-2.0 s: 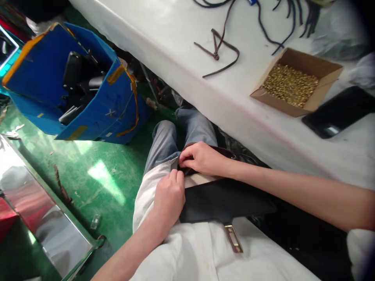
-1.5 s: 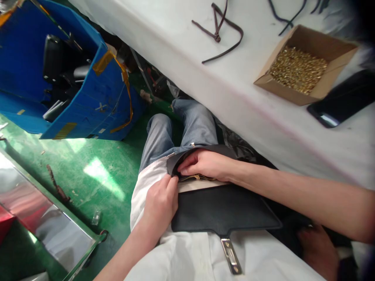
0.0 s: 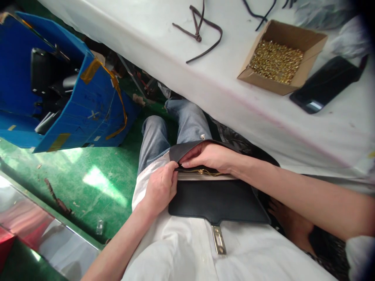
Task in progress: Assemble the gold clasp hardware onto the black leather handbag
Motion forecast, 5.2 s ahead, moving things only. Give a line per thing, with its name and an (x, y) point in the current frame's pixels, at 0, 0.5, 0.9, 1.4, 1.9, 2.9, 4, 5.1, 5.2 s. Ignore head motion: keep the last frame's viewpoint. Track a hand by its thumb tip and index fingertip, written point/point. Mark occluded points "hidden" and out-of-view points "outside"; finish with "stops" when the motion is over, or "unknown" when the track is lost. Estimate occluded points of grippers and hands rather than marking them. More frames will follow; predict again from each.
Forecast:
black leather handbag: (213, 186) (214, 187) (213, 187) (211, 187) (212, 186) (214, 191) (214, 194) (219, 193) (218, 193)
left hand: (175, 172)/(178, 167) (176, 173)/(179, 169) (175, 173)/(178, 169) (175, 173)/(178, 170) (176, 174)/(179, 171) (176, 179)/(181, 175) (173, 175)/(180, 170) (182, 176)/(187, 171) (182, 176)/(186, 171)
right hand: (182, 168)/(180, 162) (182, 167)/(181, 163) (183, 169)/(180, 166) (180, 169)/(176, 165) (179, 174)/(180, 170) (184, 178)/(178, 178) (186, 174)/(182, 176) (190, 173)/(186, 174) (189, 172)/(186, 173)

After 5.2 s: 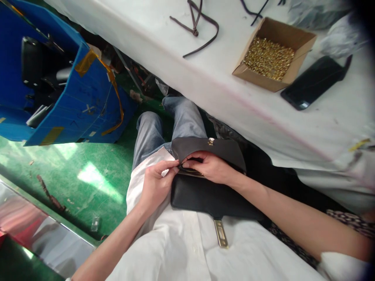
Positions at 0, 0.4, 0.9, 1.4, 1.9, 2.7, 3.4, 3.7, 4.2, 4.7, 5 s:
black leather handbag: (211, 183) (212, 183) (208, 183) (205, 183) (206, 180) (208, 180) (205, 176) stops
left hand: (177, 168)/(181, 163) (177, 168)/(186, 163) (175, 168)/(186, 165) (177, 168)/(184, 165) (186, 181)/(194, 172) (179, 171)/(187, 169) (179, 171)/(184, 171) (179, 170)/(183, 169) (182, 173)/(180, 163) (178, 171)/(175, 159) (177, 168)/(177, 157)
right hand: (183, 164)/(180, 165) (183, 164)/(182, 162) (180, 165)/(180, 163) (182, 163)/(183, 161) (196, 167)/(193, 161) (191, 164)/(193, 158) (190, 169)/(183, 166) (191, 167)/(187, 161) (190, 168)/(187, 166) (187, 167)/(179, 164) (187, 166)/(179, 164)

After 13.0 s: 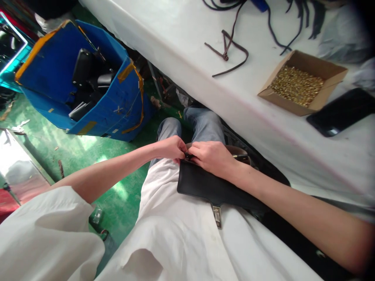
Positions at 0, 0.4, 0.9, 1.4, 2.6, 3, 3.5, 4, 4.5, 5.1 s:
right hand: (193, 155)/(194, 156) (190, 156)/(193, 159) (189, 155)/(190, 156) (191, 155)/(193, 158) (187, 156)/(186, 158) (188, 157)/(187, 161) (191, 162)/(187, 162) (193, 162)/(188, 163) (193, 157)/(188, 152) (193, 155)/(190, 157)

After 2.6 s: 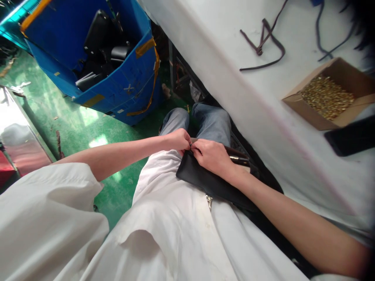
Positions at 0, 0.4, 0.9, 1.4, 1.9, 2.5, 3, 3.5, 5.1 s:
black leather handbag: (213, 171) (213, 172) (213, 173) (215, 174) (218, 177) (218, 174) (220, 178) (223, 179) (231, 167)
left hand: (187, 150)/(192, 150) (186, 150)/(191, 150) (190, 152)/(193, 150) (194, 150)/(195, 149) (192, 150)/(195, 151) (192, 149)/(194, 152) (194, 151)/(195, 155) (194, 151)/(195, 155) (205, 158)/(200, 157)
right hand: (194, 148)/(192, 150) (195, 149)/(192, 153) (197, 154)/(192, 154) (199, 154)/(193, 155) (200, 149)/(195, 144) (200, 148)/(196, 149) (202, 150)/(199, 153) (202, 151)/(199, 150) (345, 100)/(347, 102)

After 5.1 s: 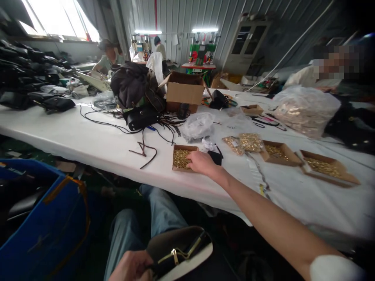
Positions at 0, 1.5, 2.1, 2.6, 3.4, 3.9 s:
black leather handbag: (183, 258) outside (185, 280) outside outside outside
small gold rivet: hidden (187, 157) (173, 183) (144, 266) (152, 264) (149, 276)
left hand: (154, 277)/(151, 278) (144, 275)/(149, 279) (143, 274)/(149, 276) (144, 275)/(150, 277) stops
right hand: (189, 164)/(190, 164) (186, 157)/(188, 154) (172, 179)/(176, 174) (147, 259)/(146, 261) (153, 262)/(155, 260) (155, 267)/(153, 277)

